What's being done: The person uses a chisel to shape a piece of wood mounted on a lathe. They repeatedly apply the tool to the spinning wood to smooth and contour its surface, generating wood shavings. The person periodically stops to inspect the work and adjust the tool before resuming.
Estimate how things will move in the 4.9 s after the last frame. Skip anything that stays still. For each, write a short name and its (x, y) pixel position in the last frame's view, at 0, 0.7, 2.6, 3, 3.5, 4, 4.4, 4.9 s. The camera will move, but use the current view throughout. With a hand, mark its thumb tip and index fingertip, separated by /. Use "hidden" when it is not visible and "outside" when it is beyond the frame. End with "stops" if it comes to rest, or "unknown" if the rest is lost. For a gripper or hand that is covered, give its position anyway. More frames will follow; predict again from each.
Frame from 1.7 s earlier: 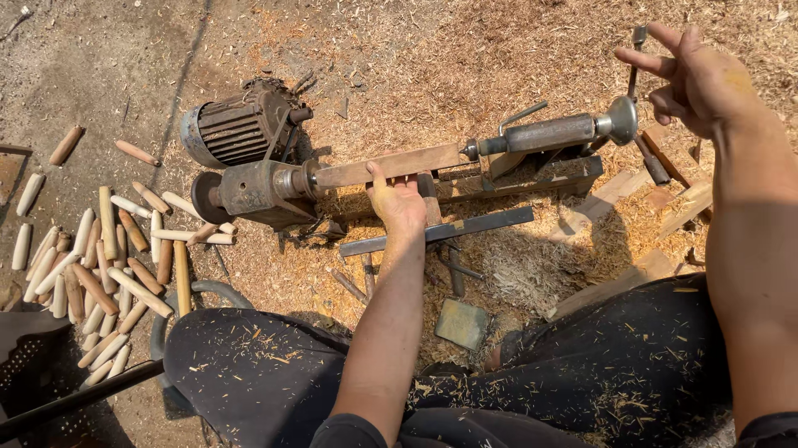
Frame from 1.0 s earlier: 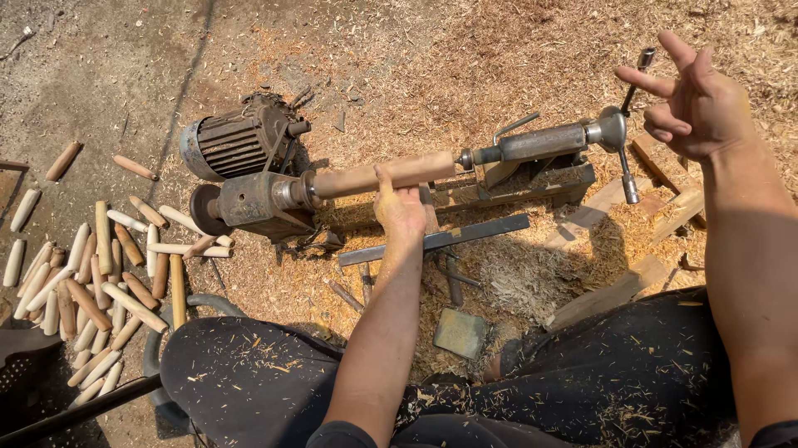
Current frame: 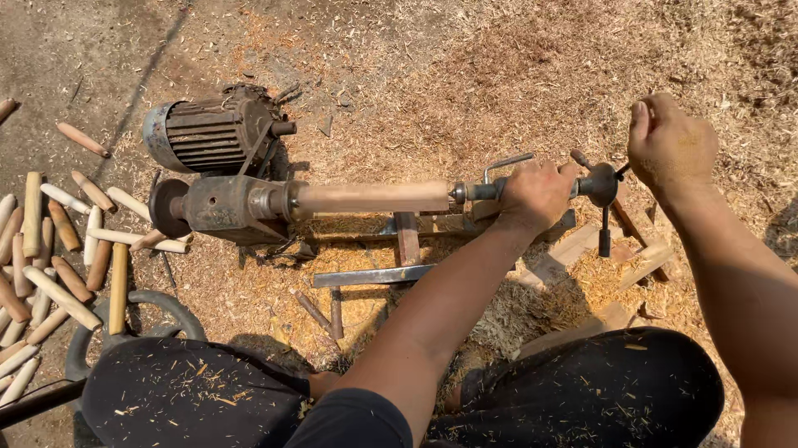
tailstock handwheel with spokes: (602, 184) (602, 173) (621, 177) (621, 186) (616, 183) (618, 175) (607, 175) (607, 182)
left hand: (560, 178)/(557, 175) (558, 172)/(553, 168) (579, 182)/(576, 175) (578, 186)/(575, 178) (574, 193)/(571, 188) (573, 175)/(568, 173) (569, 178)/(566, 174) (560, 174)/(558, 174)
right hand: (633, 100)/(642, 105) (643, 194)/(655, 187) (603, 95)/(615, 101) (606, 168)/(596, 183) (640, 112)/(656, 117) (605, 154)/(592, 181) (657, 160)/(657, 154) (567, 137)/(570, 158)

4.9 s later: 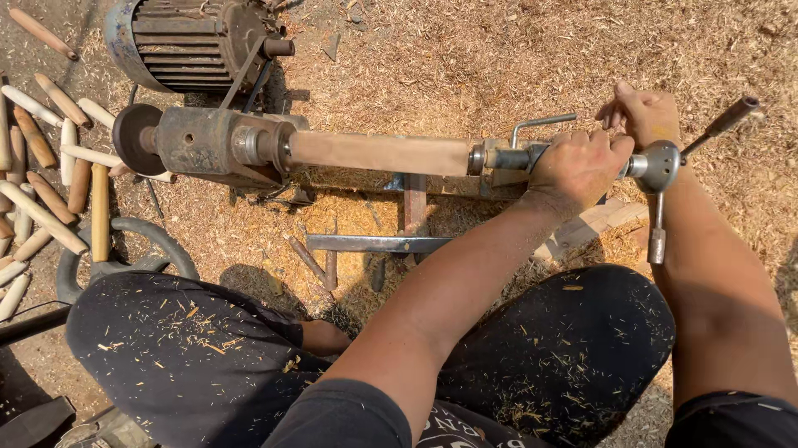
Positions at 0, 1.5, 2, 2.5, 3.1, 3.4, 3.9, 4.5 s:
tailstock handwheel with spokes: (658, 165) (672, 152) (667, 212) stops
metal tool rest: (407, 244) (407, 244) (436, 256) (429, 198) (431, 192) stops
bent metal locking lever: hidden hidden (436, 302) (412, 265) (411, 260) (416, 251) (420, 238) (431, 249)
wooden-handled chisel: hidden hidden hidden (428, 287) (428, 287) (428, 287) (428, 287) (445, 258)
left hand: (610, 151)/(607, 151) (616, 162)/(624, 140) (441, 268)/(420, 268) (423, 213)/(415, 211) (423, 210)/(412, 216) stops
right hand: (620, 102)/(617, 127) (677, 175)/(660, 188) (453, 295)/(472, 284) (424, 250)/(446, 243) (425, 247)/(448, 243) (428, 242)/(448, 241) (421, 229)/(435, 228) (443, 271)/(454, 267)

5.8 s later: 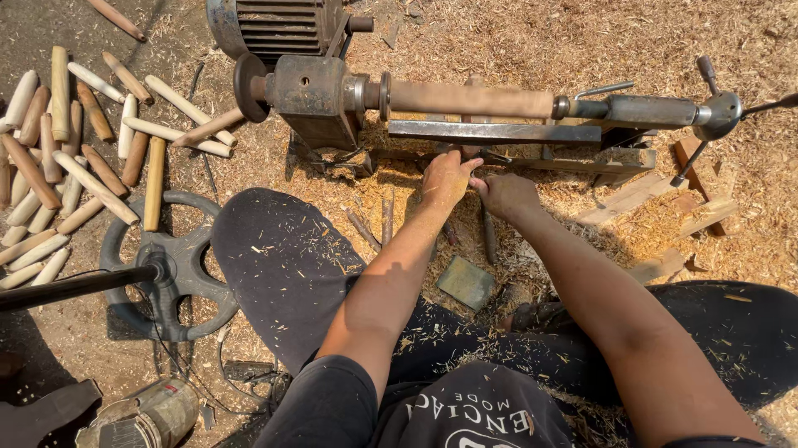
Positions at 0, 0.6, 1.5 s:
wooden-handled chisel: (490, 236) (490, 236) (461, 277)
left hand: (479, 163)/(456, 172) (477, 157)/(451, 164) (440, 188)/(427, 164)
right hand: (469, 182)/(489, 194) (470, 195)/(480, 181) (480, 275)/(475, 263)

